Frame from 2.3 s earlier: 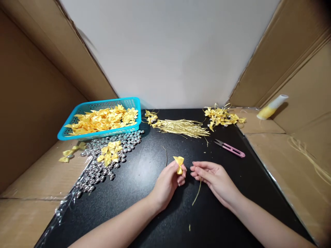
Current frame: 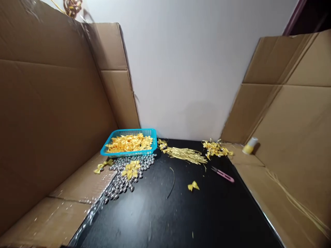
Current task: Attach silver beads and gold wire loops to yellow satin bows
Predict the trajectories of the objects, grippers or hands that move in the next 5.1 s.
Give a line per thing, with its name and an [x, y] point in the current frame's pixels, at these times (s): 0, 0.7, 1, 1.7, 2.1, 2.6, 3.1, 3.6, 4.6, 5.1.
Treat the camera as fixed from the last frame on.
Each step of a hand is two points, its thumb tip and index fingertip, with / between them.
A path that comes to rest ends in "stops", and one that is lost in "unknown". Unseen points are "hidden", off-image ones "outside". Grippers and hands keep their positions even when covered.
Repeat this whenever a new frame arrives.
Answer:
yellow satin bow: [193, 186] [192, 176] [188, 169] [193, 178] [192, 174] [189, 167] [191, 171] [191, 171] [191, 170] [193, 173]
gold wire loop: hidden [219, 200] [197, 178] [199, 186] [200, 191] [198, 186] hidden hidden hidden hidden

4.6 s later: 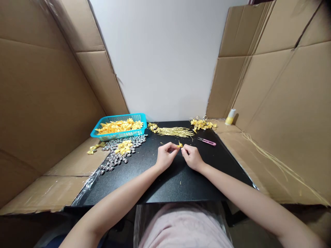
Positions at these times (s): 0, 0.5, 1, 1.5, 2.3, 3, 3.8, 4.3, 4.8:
yellow satin bow: [180, 145] [182, 146] [184, 148] [184, 150] [181, 148] [183, 157] [179, 162] stops
gold wire loop: hidden hidden [186, 159] [187, 160] [180, 156] [187, 148] [184, 157] stops
left hand: [180, 149]/[178, 151] [178, 146]/[179, 147] [182, 150]/[179, 144] [184, 152]/[185, 149] [182, 149]/[183, 144] [182, 158]/[184, 156] [161, 149]/[161, 147] [141, 150]/[140, 146] [95, 166]/[94, 166]
right hand: [179, 149]/[181, 153] [183, 148]/[185, 154] [184, 150]/[182, 154] [184, 150]/[184, 157] [181, 147]/[181, 149] [190, 136]/[191, 138] [185, 147]/[184, 145] [183, 149]/[184, 151] [182, 147]/[184, 151]

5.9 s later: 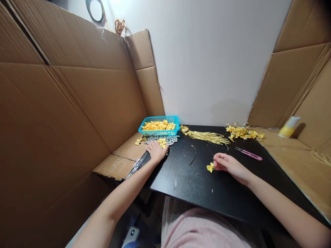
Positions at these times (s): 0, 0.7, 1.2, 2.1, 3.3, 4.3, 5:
yellow satin bow: [210, 167] [210, 167] [211, 167] [212, 167] [215, 166] [215, 165] [216, 153]
gold wire loop: hidden hidden hidden [219, 161] [210, 155] [210, 155] [213, 145]
silver bead: hidden hidden hidden [178, 136] [209, 153] [209, 154] [213, 160]
left hand: [167, 145]/[158, 143] [169, 152]/[156, 147] [170, 148]/[158, 142] [180, 134]/[179, 131] [210, 155]/[198, 151] [207, 148]/[207, 149] [212, 127]/[209, 129]
right hand: [213, 157]/[215, 161] [214, 157]/[215, 162] [213, 157]/[215, 162] [221, 147]/[222, 152] [210, 155]/[212, 160] [209, 155]/[209, 158] [221, 147]/[219, 147]

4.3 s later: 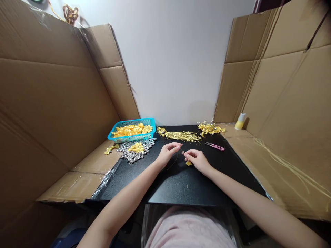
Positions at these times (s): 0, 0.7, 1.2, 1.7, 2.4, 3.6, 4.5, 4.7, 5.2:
yellow satin bow: [189, 163] [188, 152] [190, 162] [188, 161] [194, 163] [199, 159] [196, 164] [197, 166] [199, 164]
gold wire loop: [184, 154] [185, 144] [190, 149] [190, 152] [198, 151] [198, 149] [196, 156] stops
silver bead: [183, 153] [186, 159] [188, 164] hidden hidden hidden hidden hidden hidden
left hand: [181, 147]/[181, 148] [182, 127]/[180, 130] [190, 137]/[190, 133] [186, 153]/[189, 163] [194, 162]/[191, 162] [200, 160]/[200, 162] [195, 164]/[199, 165] [196, 160]/[200, 165] [202, 170]/[200, 161]
right hand: [183, 154]/[184, 156] [192, 145]/[191, 145] [189, 140]/[187, 141] [189, 140]/[188, 141] [196, 139]/[195, 139] [196, 135]/[195, 136] [194, 142]/[193, 142] [193, 144]/[191, 142] [192, 144]/[192, 141]

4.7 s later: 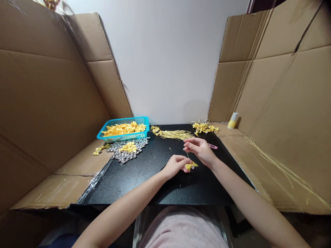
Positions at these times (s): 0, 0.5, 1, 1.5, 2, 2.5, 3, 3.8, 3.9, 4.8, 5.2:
yellow satin bow: [191, 165] [193, 164] [192, 162] [190, 156] [190, 156] [191, 157] [192, 163] [194, 164] [192, 161] [183, 170] [183, 170]
gold wire loop: [188, 156] [189, 154] [190, 153] [195, 152] [197, 152] [203, 157] [202, 159] [201, 159] [199, 157] [187, 175] [186, 176]
silver bead: hidden hidden hidden hidden [190, 159] [191, 163] [194, 168] [195, 168] [193, 165] [189, 181] [188, 182]
left hand: [190, 159]/[194, 165] [195, 169]/[194, 160] [194, 164]/[193, 162] [191, 158]/[188, 160] [189, 156]/[189, 159] [187, 155]/[189, 160] [190, 162]/[189, 168] [191, 168]/[192, 169] [192, 165]/[189, 167] [182, 172]/[180, 176] [182, 174]/[179, 178]
right hand: [186, 143]/[185, 142] [186, 143]/[186, 140] [190, 140]/[190, 137] [197, 144]/[195, 142] [204, 143]/[203, 143] [213, 148]/[211, 147] [217, 147]/[215, 146] [214, 149]/[213, 147] [209, 146]/[207, 145] [192, 176]/[189, 184] [192, 176]/[189, 184]

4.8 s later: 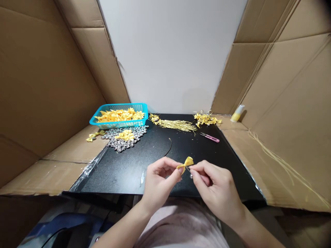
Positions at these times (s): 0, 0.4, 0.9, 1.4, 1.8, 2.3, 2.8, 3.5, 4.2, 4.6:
yellow satin bow: [186, 164] [185, 164] [186, 164] [185, 165] [183, 172] [185, 178] [185, 179] [186, 179] [183, 171] [183, 168]
gold wire loop: [189, 170] [189, 171] [188, 172] [188, 173] [187, 174] [188, 181] [189, 188] [187, 182] [186, 176] [184, 175]
silver bead: [191, 176] [191, 177] [190, 181] [190, 180] [188, 180] [189, 187] [190, 195] [191, 194] [182, 185] [181, 182]
left hand: [184, 167]/[181, 171] [184, 169]/[180, 172] [184, 170]/[181, 173] [182, 175]/[183, 177] [179, 180]/[180, 167] [186, 185]/[187, 177] [185, 184]/[184, 177] [187, 185]/[186, 178] [184, 176]/[185, 171] [185, 168]/[185, 166]
right hand: [195, 172]/[191, 179] [195, 172]/[191, 179] [195, 173]/[191, 179] [194, 173]/[189, 178] [192, 176]/[188, 181] [190, 183]/[190, 190] [190, 184]/[190, 192] [188, 182]/[188, 191] [192, 171]/[190, 171] [183, 161]/[185, 163]

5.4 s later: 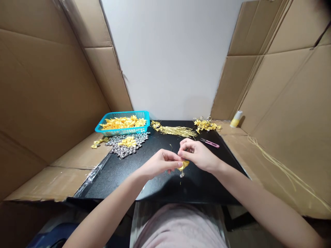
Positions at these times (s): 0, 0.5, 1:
yellow satin bow: [184, 165] [182, 162] [181, 158]
gold wire loop: [183, 170] [180, 166] [181, 162]
silver bead: [182, 175] [180, 170] [180, 165]
right hand: [178, 154]/[182, 159] [182, 145]/[176, 146] [179, 157]/[180, 157]

